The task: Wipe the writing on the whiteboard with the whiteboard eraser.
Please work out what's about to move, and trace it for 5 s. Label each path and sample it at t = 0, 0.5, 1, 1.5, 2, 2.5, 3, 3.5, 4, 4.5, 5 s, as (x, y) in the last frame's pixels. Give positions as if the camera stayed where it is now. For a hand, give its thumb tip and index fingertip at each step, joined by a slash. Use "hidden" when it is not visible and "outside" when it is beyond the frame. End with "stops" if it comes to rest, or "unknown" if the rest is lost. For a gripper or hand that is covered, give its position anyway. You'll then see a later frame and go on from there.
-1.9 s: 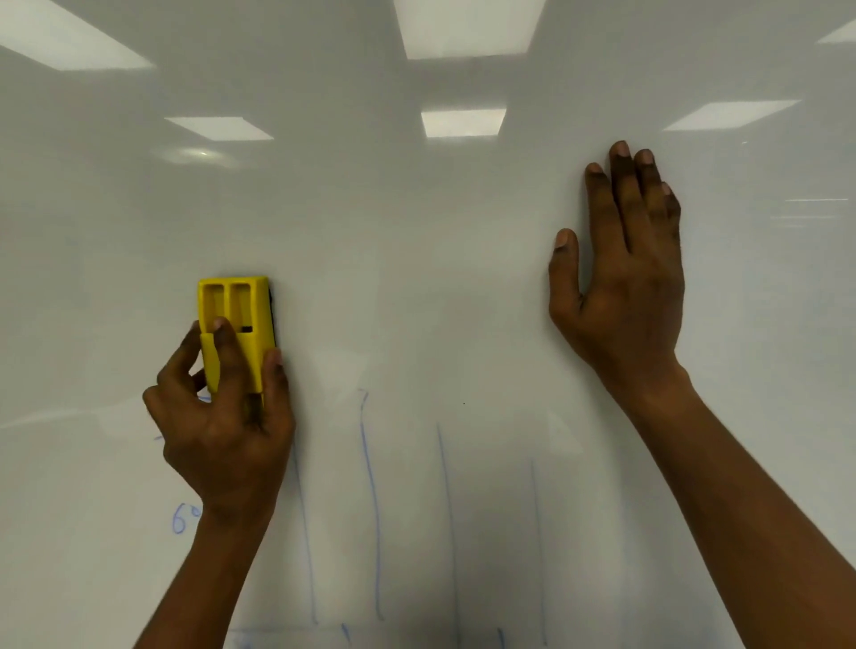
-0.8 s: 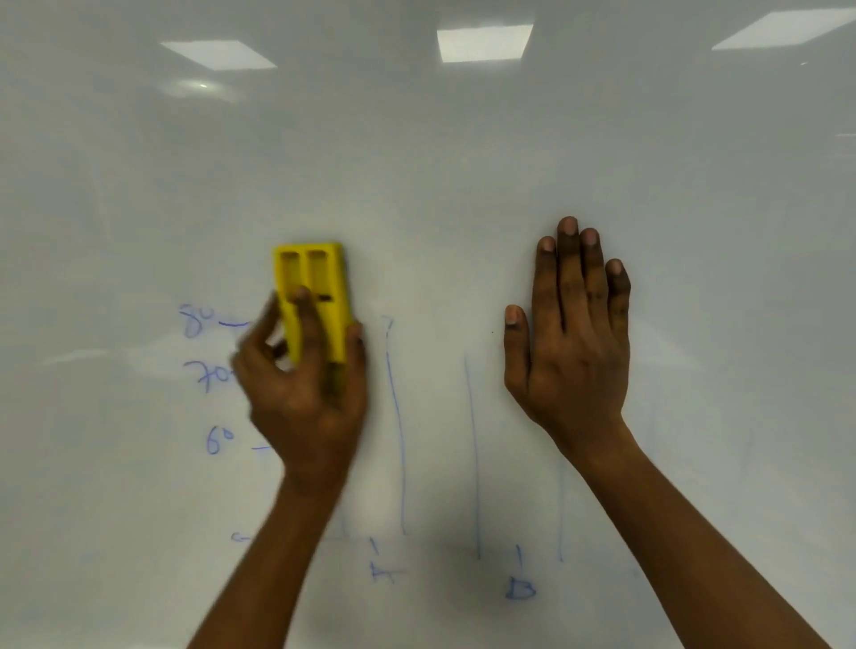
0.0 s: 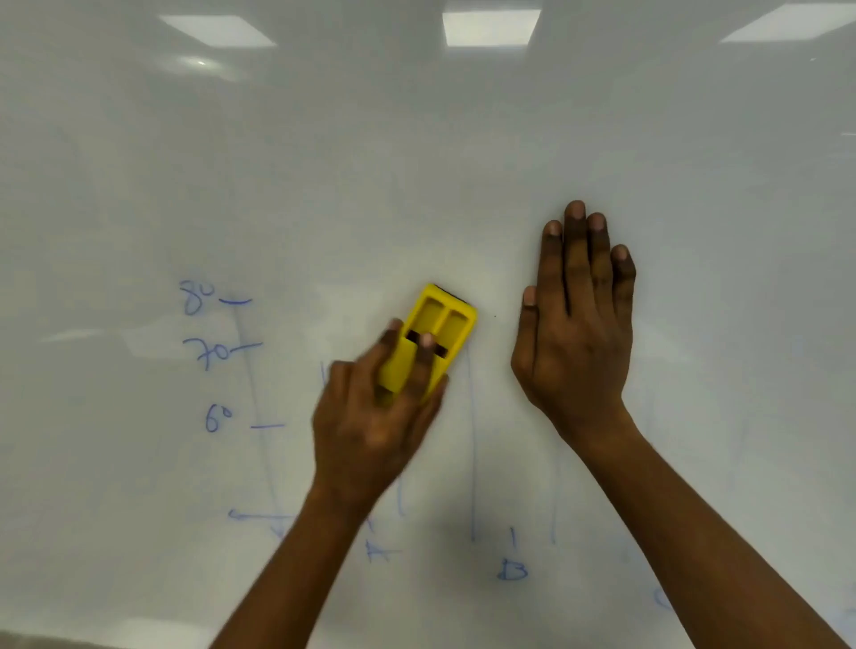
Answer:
yellow whiteboard eraser: (425, 345) (296, 331) (315, 347) (313, 368) (316, 381) (327, 307) (436, 288) (349, 297) (324, 360) (311, 383) (296, 405)
left hand: (434, 370)/(416, 328) (310, 357)/(271, 319) (324, 371)/(292, 331) (330, 394)/(305, 353) (329, 407)/(294, 367) (355, 341)/(320, 303) (465, 317)/(424, 267) (372, 324)/(326, 283) (331, 388)/(300, 349) (325, 411)/(296, 372) (315, 429)/(273, 392)
right hand: (548, 282)/(570, 224) (549, 282)/(574, 223) (548, 281)/(572, 224) (546, 283)/(570, 226) (545, 283)/(571, 225) (545, 283)/(567, 228) (578, 285)/(567, 227) (600, 288)/(573, 231) (590, 287)/(572, 232) stops

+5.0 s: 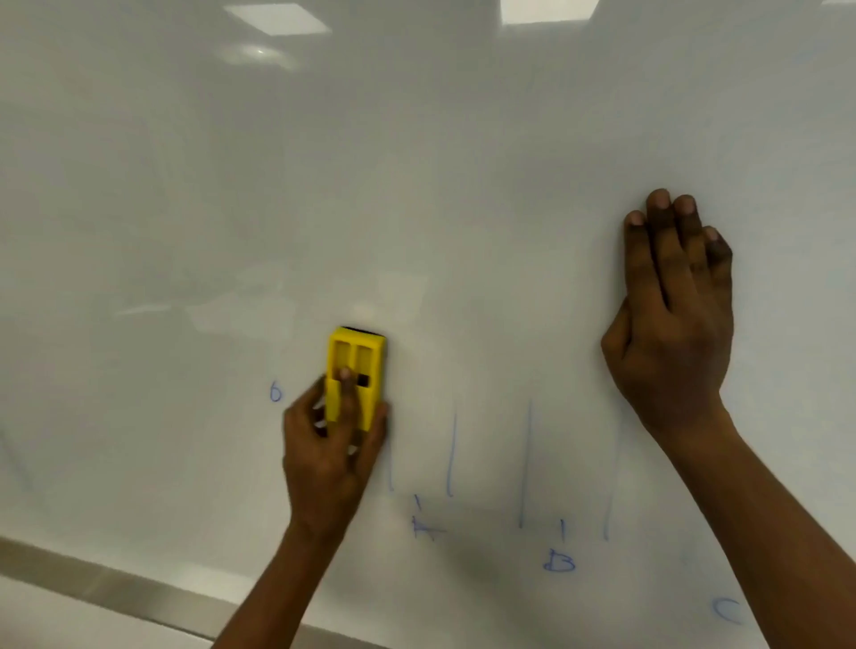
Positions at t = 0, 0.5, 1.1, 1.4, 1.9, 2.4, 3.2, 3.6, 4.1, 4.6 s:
yellow whiteboard eraser: (354, 381) (225, 377) (442, 417) (330, 332) (539, 360) (539, 361) (599, 325) (426, 423) (426, 368) (394, 384)
left hand: (372, 406)/(334, 368) (252, 381)/(205, 368) (435, 435)/(437, 403) (358, 351)/(313, 321) (572, 390)/(532, 338) (530, 400)/(529, 344) (350, 275)/(323, 214) (352, 274)/(322, 214) (353, 274)/(323, 217) (348, 272)/(317, 222)
right hand: (665, 276)/(656, 214) (667, 274)/(656, 212) (664, 274)/(654, 213) (663, 271)/(654, 213) (659, 288)/(649, 221) (550, 385)/(553, 344) (577, 341)/(626, 294) (438, 441)/(437, 404) (432, 386)/(446, 337) (413, 396)/(411, 359)

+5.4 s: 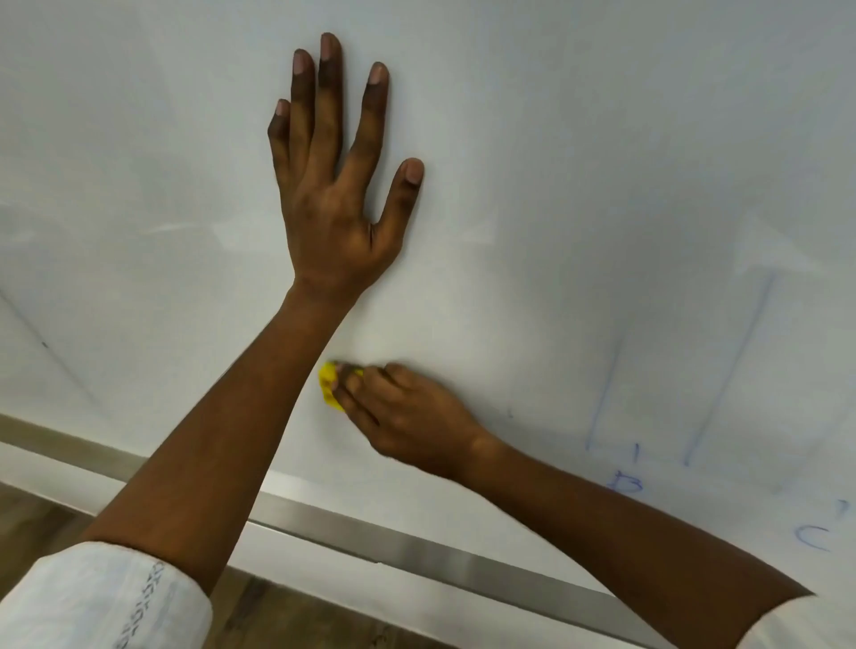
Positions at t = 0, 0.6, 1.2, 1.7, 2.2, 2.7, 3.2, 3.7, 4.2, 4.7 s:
yellow whiteboard eraser: (354, 388) (355, 427) (353, 421) (337, 406) (368, 351) (408, 305) (445, 447) (465, 442) (544, 326) (588, 368)
left hand: (395, 150)/(350, 81) (399, 150)/(354, 79) (334, 164)/(279, 92) (335, 174)/(284, 101) (334, 172)/(279, 103) (334, 173)/(281, 99) (335, 172)/(281, 99) (416, 179)/(357, 105) (448, 174)/(402, 101) (497, 188)/(458, 101)
right hand: (365, 396)/(339, 368) (357, 437)/(333, 422) (356, 432)/(330, 414) (342, 416)/(318, 395) (372, 357)/(351, 325) (420, 312)/(399, 277) (450, 443)/(430, 423) (474, 443)/(455, 423) (552, 331)/(551, 286) (587, 384)/(585, 356)

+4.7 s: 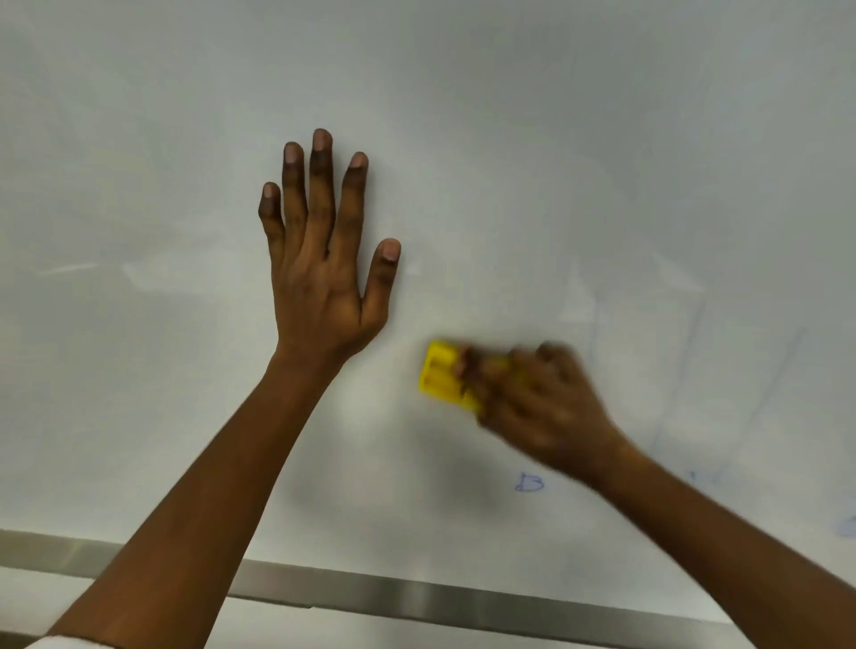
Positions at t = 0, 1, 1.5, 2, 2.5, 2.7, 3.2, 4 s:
yellow whiteboard eraser: (476, 379) (615, 269) (564, 354) (543, 371) (790, 285) (567, 366) (777, 311) (755, 333)
left hand: (380, 228)/(340, 156) (459, 257)/(428, 184) (459, 258)/(428, 183) (502, 247)/(466, 169) (532, 221)/(496, 146) (526, 225)/(496, 148) (524, 225)/(494, 148) (516, 228)/(487, 154)
right hand: (480, 394)/(470, 368) (607, 285)/(663, 235) (558, 373)/(576, 331) (533, 383)/(554, 337) (726, 296)/(833, 275) (558, 379)/(598, 341) (728, 323)/(828, 302) (726, 349)/(817, 316)

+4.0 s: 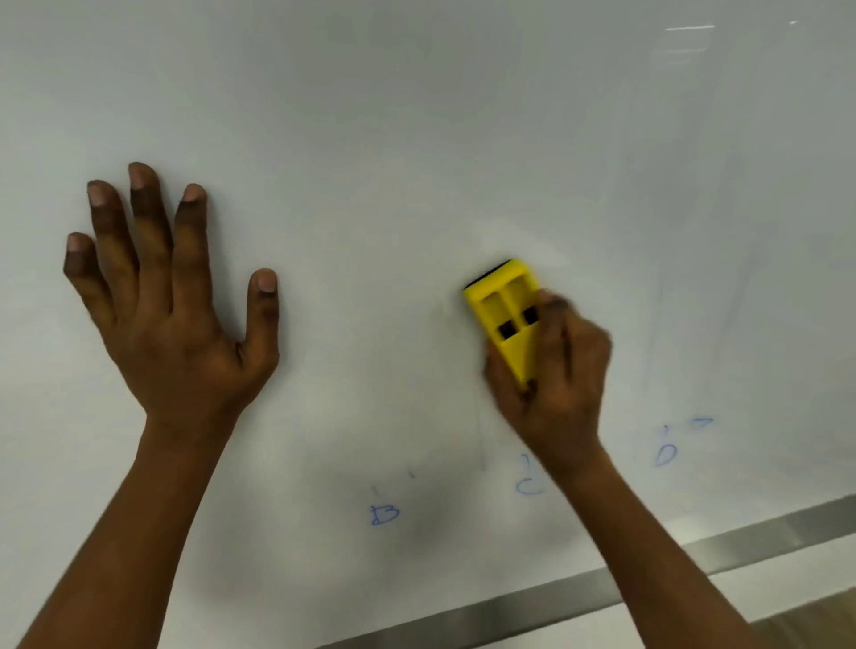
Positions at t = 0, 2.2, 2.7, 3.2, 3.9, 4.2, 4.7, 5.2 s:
yellow whiteboard eraser: (515, 321) hidden (720, 326) (556, 384) (447, 437) (596, 345) (491, 344) (381, 533)
left hand: (248, 267)/(176, 194) (353, 258)/(281, 174) (347, 257)/(277, 172) (346, 261)/(275, 176) (345, 248)/(278, 169) (351, 246)/(277, 166) (322, 283)/(246, 208) (275, 354)/(222, 291)

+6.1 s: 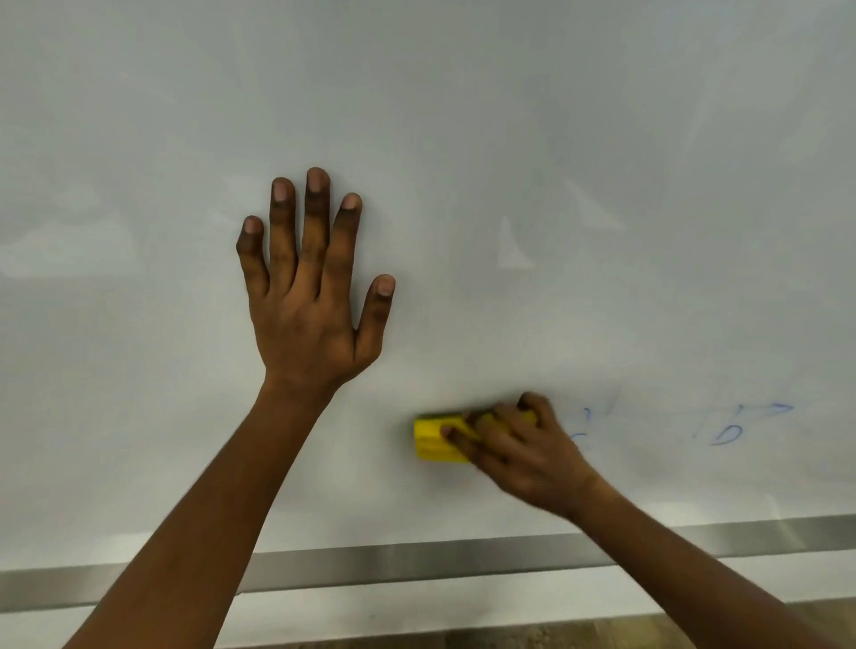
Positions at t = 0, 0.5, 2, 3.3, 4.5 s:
yellow whiteboard eraser: (468, 435) (481, 468) (579, 459) (617, 389) (753, 402)
left hand: (376, 262)/(331, 187) (374, 264)/(328, 188) (448, 245)/(399, 169) (469, 257)/(428, 187) (492, 266)/(461, 191)
right hand: (473, 435)/(449, 419) (491, 467)/(466, 453) (594, 456)/(565, 442) (609, 411)/(652, 364) (721, 404)/(782, 402)

